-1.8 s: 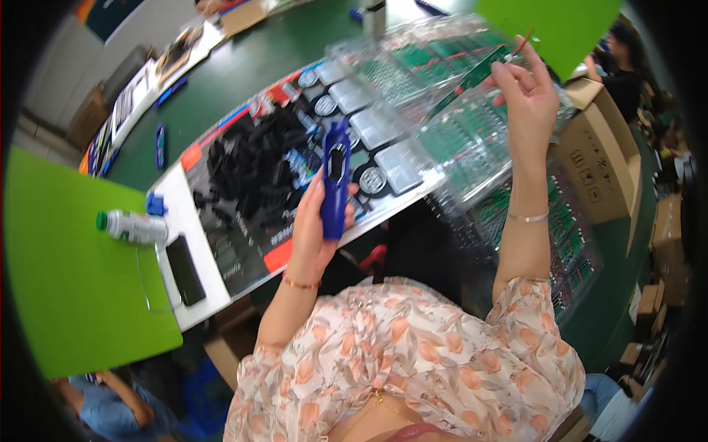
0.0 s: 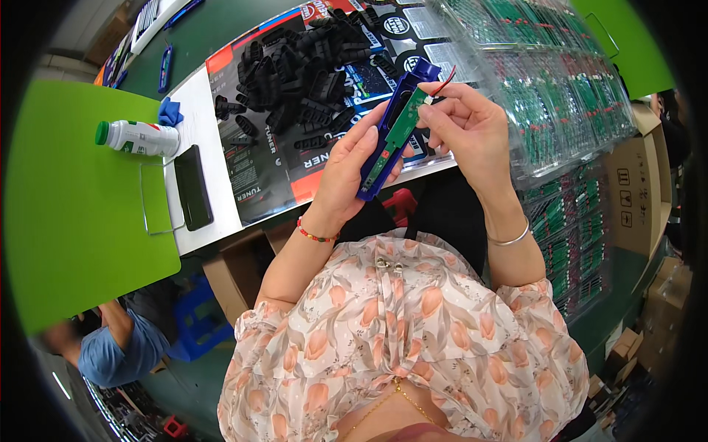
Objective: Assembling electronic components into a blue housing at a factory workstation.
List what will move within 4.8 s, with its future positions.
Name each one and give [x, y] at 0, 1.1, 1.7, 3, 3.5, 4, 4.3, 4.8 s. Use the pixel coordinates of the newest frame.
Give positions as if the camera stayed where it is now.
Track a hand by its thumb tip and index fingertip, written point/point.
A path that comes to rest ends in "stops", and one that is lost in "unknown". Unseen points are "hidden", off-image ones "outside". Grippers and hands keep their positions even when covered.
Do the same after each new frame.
blue plastic housing: [396, 130] [395, 126] [379, 128] outside [251, 3] stops
blue plastic housing: outside outside outside outside outside hidden [379, 46] [390, 91]
green circuit board with wires: [397, 135] [393, 121] [378, 115] outside [251, 3] stops
black button insert: hidden hidden hidden [411, 92] [421, 94] [417, 83] [408, 62] [396, 86]
left hand: [373, 127]/[387, 102] [386, 142]/[382, 103] [377, 132]/[375, 102] outside outside outside [354, 69]/[370, 57] [368, 103]/[380, 84]
right hand: [425, 110]/[420, 88] [400, 115]/[403, 97] [383, 114]/[384, 97] [415, 104]/[415, 86] [422, 102]/[424, 90] [425, 84]/[428, 70] [421, 57]/[421, 47] [405, 86]/[409, 71]

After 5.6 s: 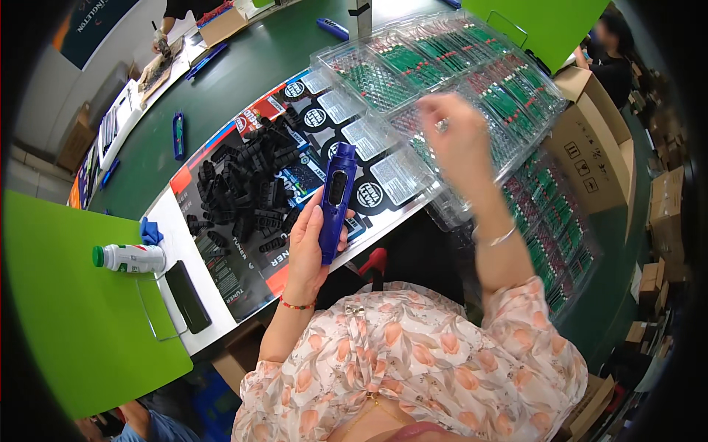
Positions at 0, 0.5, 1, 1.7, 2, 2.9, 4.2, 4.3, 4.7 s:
blue plastic housing: [336, 202] [333, 202] [325, 203] [312, 213] [315, 214] [321, 210] [231, 84] [230, 84] [209, 109]
blue plastic housing: [333, 29] [333, 29] [333, 29] [333, 29] [333, 29] [333, 29] [333, 29] [333, 29] [277, 41]
green circuit board with wires: hidden [493, 99] [492, 67] [325, 220] [323, 221] [322, 207] [231, 84] [230, 85] [209, 108]
black button insert: hidden hidden hidden hidden hidden hidden [305, 171] [325, 173] [342, 174]
left hand: [316, 206]/[324, 185] [317, 204]/[325, 184] [312, 202]/[322, 181] [303, 213]/[315, 188] [303, 215]/[315, 188] [322, 223]/[316, 195] [228, 94]/[224, 91] [227, 94]/[220, 90] [289, 60]/[275, 58]
right hand: [426, 117]/[425, 103] [499, 101]/[497, 90] [513, 56]/[520, 37] [349, 194]/[348, 172] [346, 192]/[343, 176] [334, 193]/[353, 137] [318, 178]/[314, 164] [333, 179]/[331, 167] [339, 182]/[342, 171]

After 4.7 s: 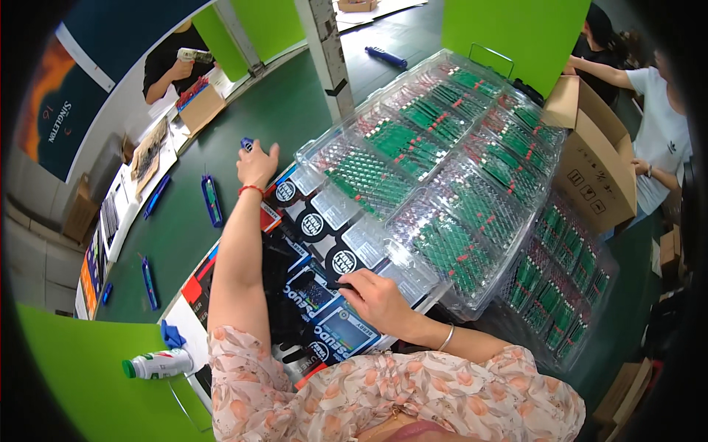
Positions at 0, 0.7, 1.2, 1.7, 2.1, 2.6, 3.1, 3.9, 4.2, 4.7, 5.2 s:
blue plastic housing: [248, 147] [307, 275] [348, 311] [353, 317] [349, 313] [339, 311] [331, 306] [342, 316] [343, 318] [345, 319] [349, 327]
green circuit board with wires: hidden hidden hidden hidden hidden [480, 151] [395, 273] [350, 336] stops
black button insert: [345, 286] [351, 274] [344, 311] [348, 316] [347, 305] [339, 302] [331, 298] [339, 309] [339, 311] [341, 309] hidden
left hand: [267, 149]/[253, 146] [286, 280]/[295, 255] [329, 329]/[333, 300] [335, 334]/[336, 306] [333, 327]/[338, 299] [325, 326]/[328, 300] [318, 320]/[322, 293] [321, 337]/[326, 304] [326, 336]/[327, 306] [325, 335]/[331, 306] [330, 336]/[337, 309]
right hand: [343, 295]/[344, 284] [359, 277]/[359, 260] [349, 309]/[348, 297] [354, 312]/[351, 273] [398, 268]/[395, 242] [486, 156]/[482, 145] [420, 246]/[421, 213] [360, 319]/[355, 301] [362, 319]/[357, 301] [356, 317]/[351, 304] [355, 317]/[351, 300]

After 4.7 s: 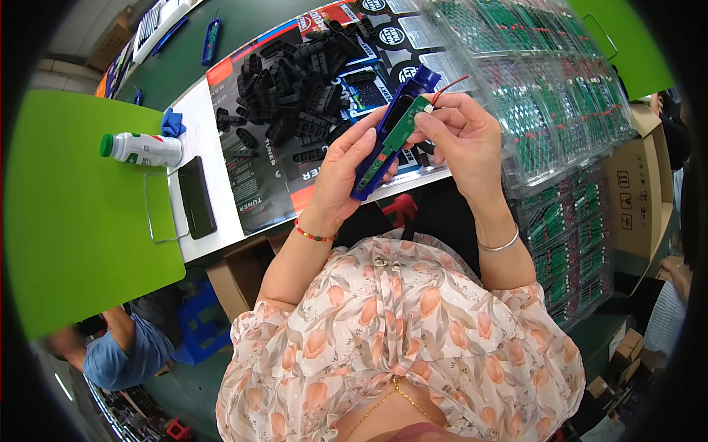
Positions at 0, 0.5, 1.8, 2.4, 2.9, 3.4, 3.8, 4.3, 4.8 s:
blue plastic housing: [393, 131] [396, 138] [246, 37] outside [268, 1] [246, 15] stops
blue plastic housing: outside outside outside outside outside outside outside [527, 67] [418, 131]
green circuit board with wires: [394, 140] [393, 141] [246, 31] outside [268, 1] [247, 14] stops
black button insert: hidden hidden hidden [411, 127] [412, 126] [408, 126] [414, 118] [452, 94] [414, 118]
left hand: [369, 129]/[385, 108] [375, 132]/[393, 113] [246, 35]/[247, 25] outside outside outside outside [359, 93]/[373, 78] [387, 133]/[394, 107]
right hand: [420, 116]/[420, 102] [417, 118]/[419, 101] [370, 87]/[367, 69] [405, 131]/[403, 112] [403, 131]/[405, 111] [400, 135]/[400, 112] [403, 123]/[409, 103] [452, 101]/[461, 86] [423, 120]/[424, 103]

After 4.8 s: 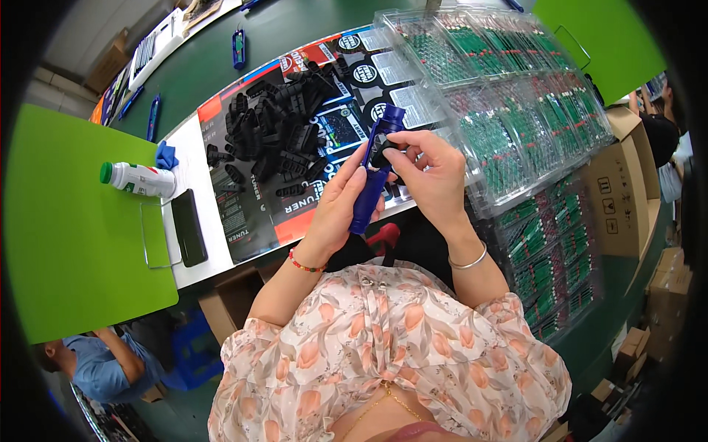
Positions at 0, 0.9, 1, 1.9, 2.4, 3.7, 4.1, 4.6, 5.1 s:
blue plastic housing: [375, 169] [383, 177] [383, 178] [380, 176] [372, 167] [350, 179] [358, 171] [357, 173] [354, 182]
green circuit board with wires: hidden hidden hidden [539, 113] [563, 80] [356, 183] [361, 168] [359, 169] [356, 171]
black button insert: [383, 154] [382, 160] [382, 160] [374, 160] [368, 152] hidden hidden hidden hidden
left hand: [360, 168]/[367, 143] [363, 178]/[368, 145] [363, 177]/[368, 144] [360, 170]/[360, 138] [351, 163]/[352, 134] [343, 172]/[355, 147] [360, 187]/[354, 151] [357, 186]/[353, 155] [360, 184]/[352, 158]
right hand: [391, 154]/[392, 138] [389, 160]/[398, 113] [390, 159]/[400, 113] [541, 109]/[545, 107] [568, 74]/[573, 65] [374, 159]/[371, 140] [371, 163]/[387, 118] [365, 159]/[373, 131] [361, 162]/[366, 138]

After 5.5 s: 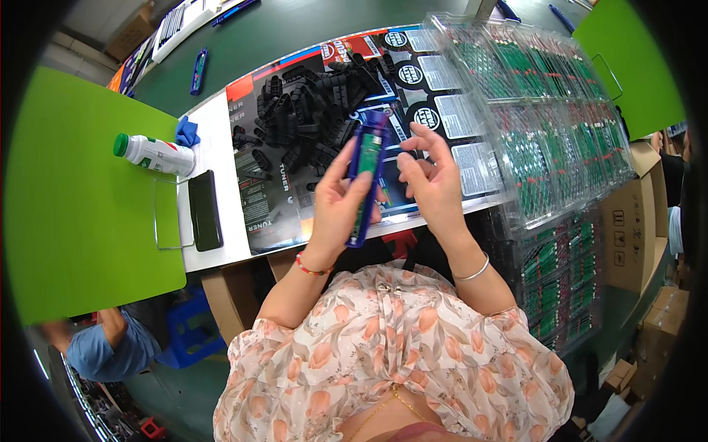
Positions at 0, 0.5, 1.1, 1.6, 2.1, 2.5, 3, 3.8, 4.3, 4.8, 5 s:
blue plastic housing: [365, 177] [299, 158] [263, 38] [275, 32] [265, 34] [248, 39] stops
green circuit board with wires: [366, 168] [306, 86] [263, 33] [275, 29] [266, 33] [247, 38] stops
black button insert: hidden [355, 134] [409, 138] [407, 151] [409, 145] [405, 153] hidden hidden hidden hidden hidden
pile of black button inserts: [304, 116] [304, 116] [304, 116] [304, 116] [304, 116] [316, 114] [311, 104] [315, 90] [330, 84] [338, 84] [331, 87]
left hand: [369, 175]/[359, 139] [292, 161]/[309, 126] [269, 27]/[267, 19] [281, 21]/[276, 21] [266, 30]/[251, 21] [283, 138]/[265, 110] [360, 136]/[330, 103] [383, 95]/[350, 75] [273, 123]/[253, 118] [353, 123]/[330, 100] [378, 140]/[369, 114]
right hand: [401, 159]/[411, 130] [363, 152]/[360, 132] [409, 153]/[414, 128] [405, 158]/[407, 145] [406, 153]/[407, 145] [399, 159]/[401, 147] [377, 174]/[382, 133] [399, 141]/[401, 115] [384, 164]/[381, 140] [397, 136]/[395, 116] [392, 120]/[392, 104]

